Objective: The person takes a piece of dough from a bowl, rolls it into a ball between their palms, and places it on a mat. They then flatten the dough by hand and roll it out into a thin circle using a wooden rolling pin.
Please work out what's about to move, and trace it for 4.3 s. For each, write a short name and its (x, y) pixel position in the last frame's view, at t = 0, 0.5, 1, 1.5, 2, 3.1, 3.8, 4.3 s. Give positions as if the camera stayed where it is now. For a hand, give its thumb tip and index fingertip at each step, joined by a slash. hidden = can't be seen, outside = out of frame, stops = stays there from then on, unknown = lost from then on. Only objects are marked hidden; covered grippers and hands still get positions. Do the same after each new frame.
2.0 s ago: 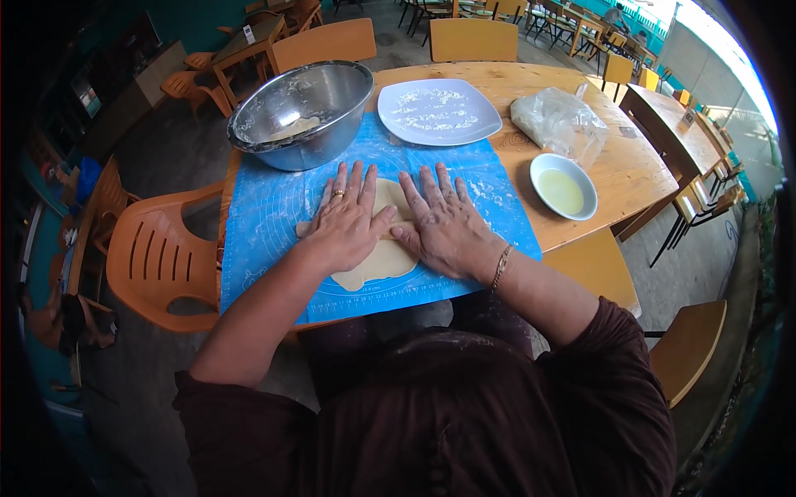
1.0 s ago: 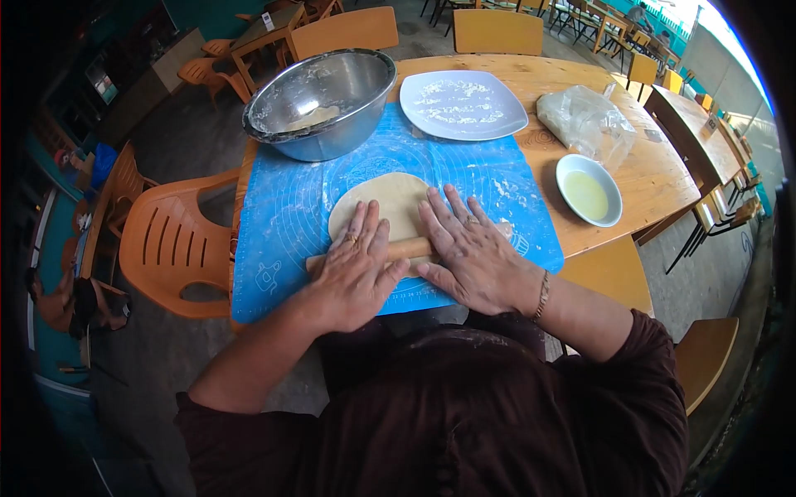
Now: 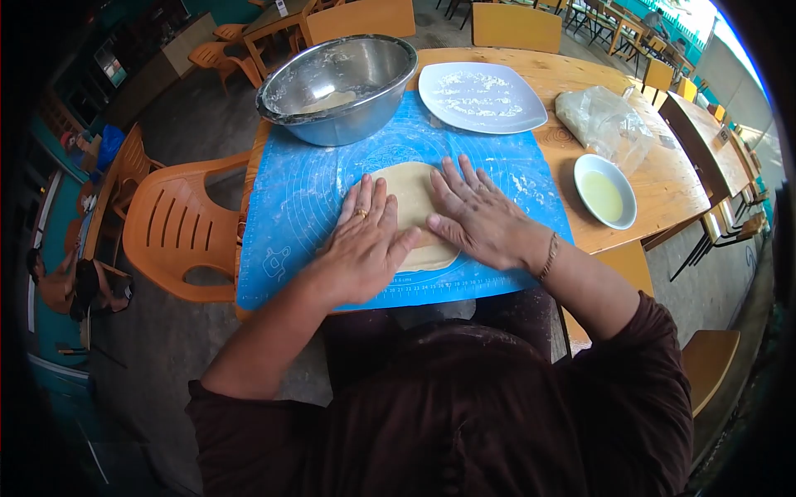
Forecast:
wooden rolling pin: (417, 236) (422, 268) (413, 263) (408, 230) (405, 222) (386, 187) (387, 188) (405, 228)
left hand: (413, 236)/(386, 194) (413, 302)/(397, 242) (408, 272)/(384, 217) (392, 211)/(354, 176) (384, 200)/(347, 163) (326, 165)/(311, 161) (327, 170)/(312, 168) (381, 263)/(337, 215)
right hand: (432, 224)/(440, 175) (447, 285)/(448, 220) (431, 254)/(439, 193) (403, 189)/(417, 139) (399, 176)/(412, 131) (420, 127)/(428, 83) (419, 123)/(433, 82) (460, 224)/(474, 170)

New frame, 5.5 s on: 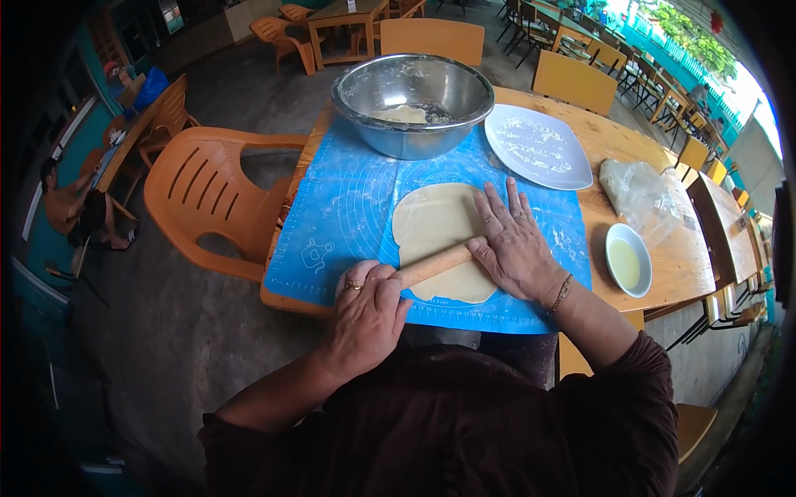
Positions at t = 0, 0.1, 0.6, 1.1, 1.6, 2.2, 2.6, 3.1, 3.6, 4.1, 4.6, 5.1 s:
wooden rolling pin: (435, 265) (432, 263) (408, 235) (394, 213) (411, 258) (429, 224) (432, 238) (432, 241) (432, 241) (428, 242) (423, 214) (427, 212)
left hand: (405, 303)/(402, 273) (418, 313)/(398, 265) (384, 233)/(342, 193) (353, 187)/(327, 177) (385, 295)/(354, 237) (416, 236)/(378, 184) (407, 277)/(387, 215) (384, 325)/(388, 302) (393, 317)/(391, 312) (458, 321)/(464, 292) (467, 331)/(469, 267) (448, 269)/(438, 212)
right hand: (476, 241)/(482, 198) (467, 234)/(476, 184) (444, 188)/(465, 144) (442, 171)/(478, 137) (461, 278)/(473, 221) (461, 229)/(484, 184) (492, 279)/(506, 221) (554, 333)/(549, 302) (555, 331)/(554, 316) (498, 265)/(492, 242) (428, 215)/(439, 167) (475, 266)/(482, 213)

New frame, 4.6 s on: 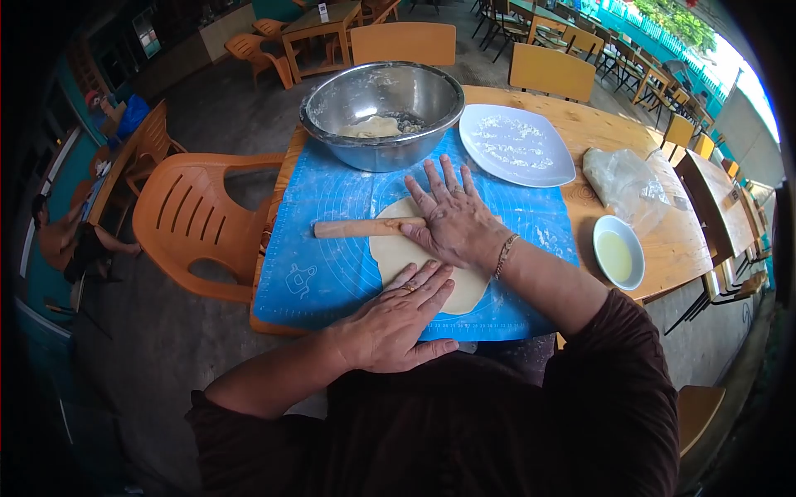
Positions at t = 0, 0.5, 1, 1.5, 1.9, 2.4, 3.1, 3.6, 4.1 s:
wooden rolling pin: (403, 226) (405, 225) (407, 201) (405, 209) (402, 198) (402, 202) (400, 205) (410, 224) (408, 203)
left hand: (453, 344)/(450, 279) (427, 284)/(415, 226) (425, 218)/(404, 181) (412, 237)/(395, 191) (411, 219)/(386, 180) (413, 238)/(389, 187) (413, 250)/(386, 193) (415, 292)/(390, 227) (425, 258)/(413, 207)
right hand: (405, 229)/(413, 178) (456, 277)/(460, 223) (438, 214)/(451, 176) (444, 223)/(456, 182) (427, 204)/(444, 169) (430, 215)/(447, 170) (436, 219)/(449, 172) (453, 262)/(464, 208) (454, 201)/(452, 193)

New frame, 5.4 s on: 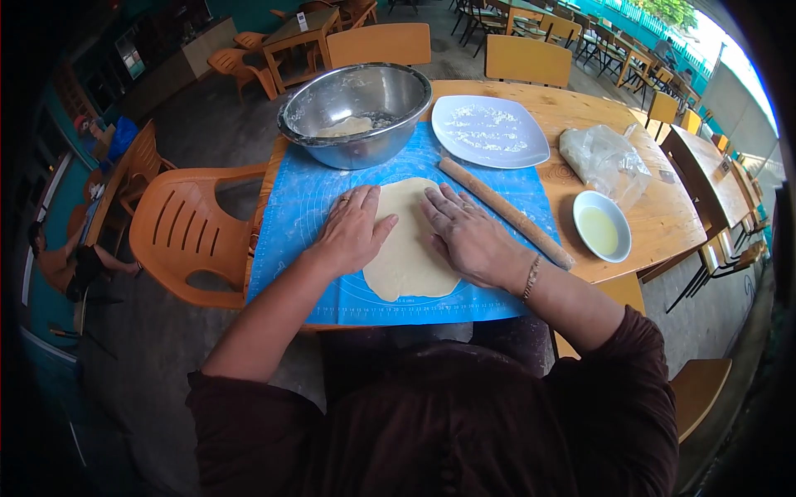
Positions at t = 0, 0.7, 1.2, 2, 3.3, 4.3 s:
left hand: (391, 218)/(372, 185) (388, 189)/(383, 190) (379, 192)/(378, 181) (422, 239)/(409, 193) (354, 155)/(379, 172) (363, 160)/(377, 177)
right hand: (438, 231)/(432, 191) (423, 186)/(422, 179) (421, 184)/(423, 178) (508, 240)/(512, 213) (394, 262)/(411, 208) (394, 328)/(389, 264)

